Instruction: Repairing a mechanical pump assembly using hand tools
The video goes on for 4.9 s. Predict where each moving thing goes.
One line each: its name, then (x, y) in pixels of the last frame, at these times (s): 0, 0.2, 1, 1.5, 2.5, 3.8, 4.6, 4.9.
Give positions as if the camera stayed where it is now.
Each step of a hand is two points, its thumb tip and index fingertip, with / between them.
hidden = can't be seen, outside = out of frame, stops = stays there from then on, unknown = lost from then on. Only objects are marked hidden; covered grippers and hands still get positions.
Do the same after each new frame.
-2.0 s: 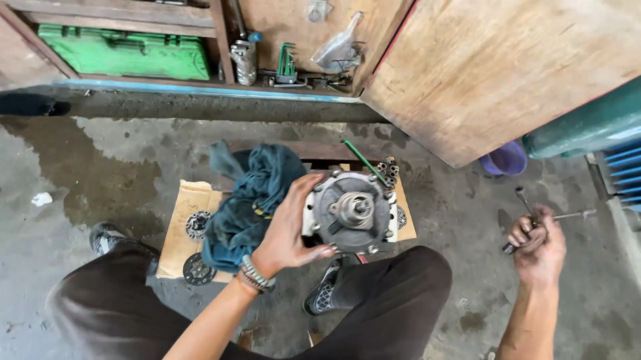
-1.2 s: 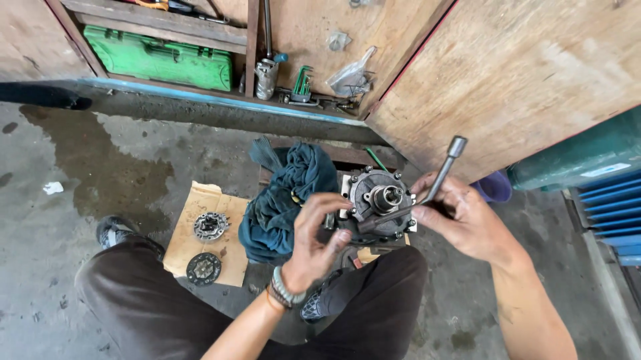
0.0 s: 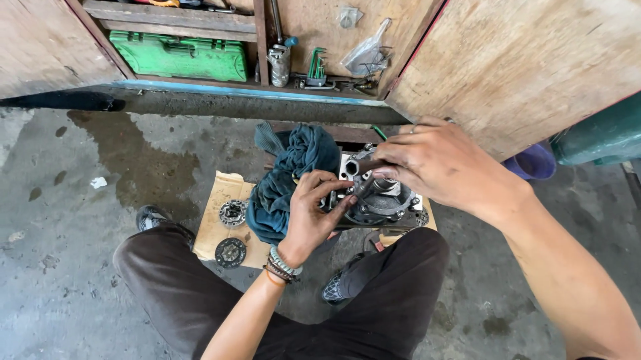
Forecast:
three-way metal socket wrench: (381, 163) (371, 165) (368, 167) (369, 170) (378, 175) (366, 165) (373, 182) (359, 148)
left hand: (353, 200)/(350, 186) (352, 199)/(347, 188) (358, 202)/(356, 182) (350, 199)/(355, 184) (360, 190)/(364, 177) (361, 191)/(368, 181) stops
right hand: (384, 174)/(379, 155) (374, 175)/(368, 163) (369, 173)/(377, 155) (394, 172)/(342, 153) (400, 160)/(364, 140) (376, 151)/(342, 93) (410, 171)/(341, 145) (378, 168)/(389, 174)

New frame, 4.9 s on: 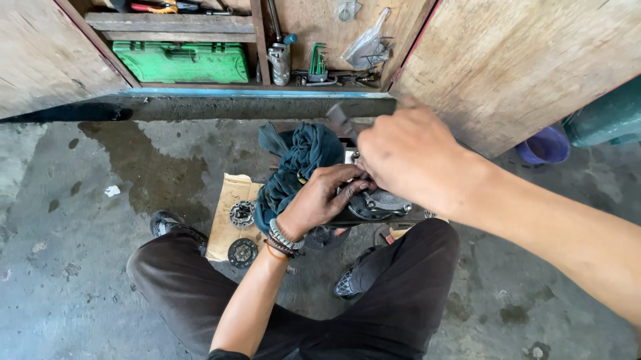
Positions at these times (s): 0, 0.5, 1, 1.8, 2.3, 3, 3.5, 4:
three-way metal socket wrench: (356, 140) (368, 162) (374, 181) (371, 173) (368, 180) (360, 187) (374, 174) (367, 152)
left hand: (361, 185)/(370, 174) (359, 187)/(367, 181) (353, 188)/(362, 176) (360, 186)/(372, 174) (357, 187)/(367, 175) (358, 189)/(364, 180) (361, 187)/(367, 181) (363, 188)/(366, 189)
right hand: (376, 159)/(387, 165) (383, 170)/(385, 171) (402, 160)/(345, 141) (390, 168)/(385, 169) (400, 168)/(348, 148) (390, 175)/(358, 160) (410, 155)/(331, 128) (369, 158)/(386, 138)

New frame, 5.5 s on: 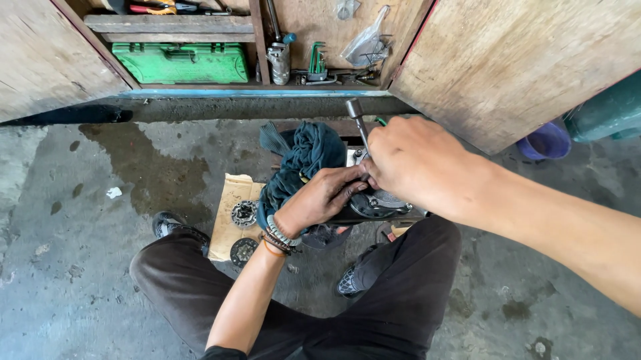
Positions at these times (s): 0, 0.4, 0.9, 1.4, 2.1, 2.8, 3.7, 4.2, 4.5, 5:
three-way metal socket wrench: (369, 150) (364, 156) (369, 156) (361, 179) (361, 154) (361, 159) (381, 177) (388, 178) (387, 179) (387, 190)
left hand: (358, 185)/(371, 179) (358, 187)/(370, 177) (353, 190)/(370, 172) (352, 191)/(369, 172) (378, 216)/(365, 160) (367, 184)/(374, 187) (375, 215)/(358, 150) (372, 201)/(361, 148) stops
right hand: (375, 171)/(384, 153) (389, 162)/(377, 153) (367, 160)/(390, 149) (386, 158)/(393, 154) (369, 165)/(392, 161) (387, 150)/(346, 129) (387, 182)/(369, 176) (365, 190)/(367, 174) (366, 184)/(372, 169) (372, 161)/(384, 172)

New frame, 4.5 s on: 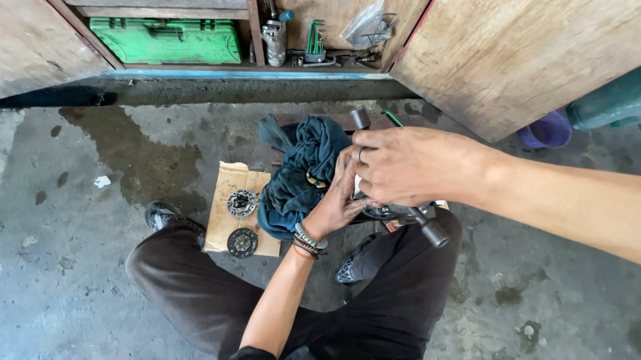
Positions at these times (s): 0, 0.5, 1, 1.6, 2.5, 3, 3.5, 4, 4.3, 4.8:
three-way metal socket wrench: (399, 185) (398, 196) (388, 189) (382, 183) (418, 129) (438, 125) (477, 125) (468, 121) (455, 120) (448, 119)
grey metal pump assembly: (393, 205) (389, 204) (392, 206) (396, 207) (402, 186) (400, 185) (397, 184) (396, 183) stops
left hand: (383, 205)/(370, 148) (386, 206)/(373, 146) (384, 204)/(373, 147) (386, 193)/(374, 149) (388, 204)/(372, 146) (381, 200)/(367, 148) (367, 189)/(363, 147) (366, 190)/(361, 145) (362, 199)/(362, 143) (363, 198)/(362, 144)
right hand: (376, 190)/(383, 173) (383, 166)/(396, 177) (375, 180)/(391, 177) (377, 184)/(393, 179) (390, 143)/(415, 130) (418, 148)/(430, 126) (462, 141)/(478, 130) (449, 132)/(454, 119) (442, 130)/(446, 121) (448, 127)/(446, 122)

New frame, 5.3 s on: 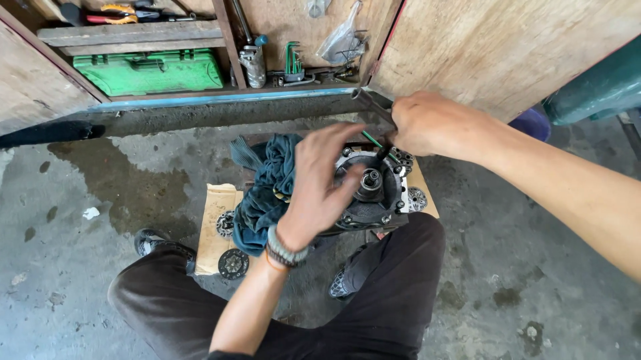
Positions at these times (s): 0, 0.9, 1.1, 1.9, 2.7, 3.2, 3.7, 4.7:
three-way metal socket wrench: (393, 118) (413, 128) (402, 128) (407, 126) (401, 124) (405, 128) (398, 128) (403, 130)
left hand: (359, 167)/(361, 124) (393, 151)/(394, 143) (392, 152)/(397, 144) (391, 153)/(403, 145) (386, 153)/(395, 148) (386, 155)/(402, 151) (381, 159)/(400, 152) (387, 157)/(384, 150)
right hand: (391, 142)/(407, 121) (423, 120)/(382, 110) (421, 117)/(422, 121) (433, 97)/(392, 94) (406, 125)/(418, 145) (427, 112)/(410, 107) (419, 111)/(430, 112) (431, 114)/(432, 110)

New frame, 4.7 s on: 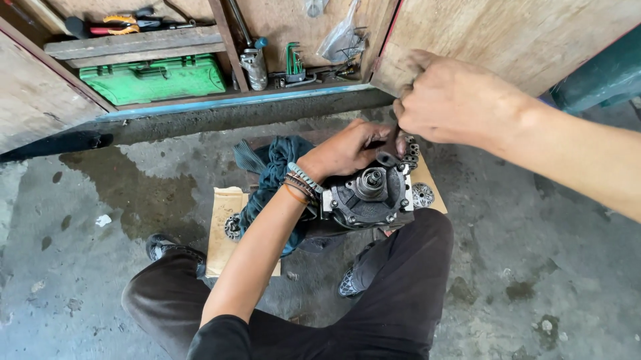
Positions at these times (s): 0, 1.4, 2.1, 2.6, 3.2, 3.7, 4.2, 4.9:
three-way metal socket wrench: (399, 125) (402, 125) (396, 118) (404, 105) (403, 119) (400, 118) (405, 118) (408, 115)
left hand: (385, 153)/(380, 147) (380, 154)/(398, 154) (375, 154)/(398, 149) (387, 153)/(397, 146) (375, 155)/(398, 154) (381, 151)/(398, 151) (378, 151)/(396, 145) (385, 151)/(405, 142)
right hand: (426, 107)/(427, 104) (419, 115)/(400, 98) (422, 106)/(441, 115) (406, 120)/(428, 119) (432, 103)/(380, 104) (420, 107)/(390, 97) (412, 102)/(434, 94) (412, 107)/(456, 111)

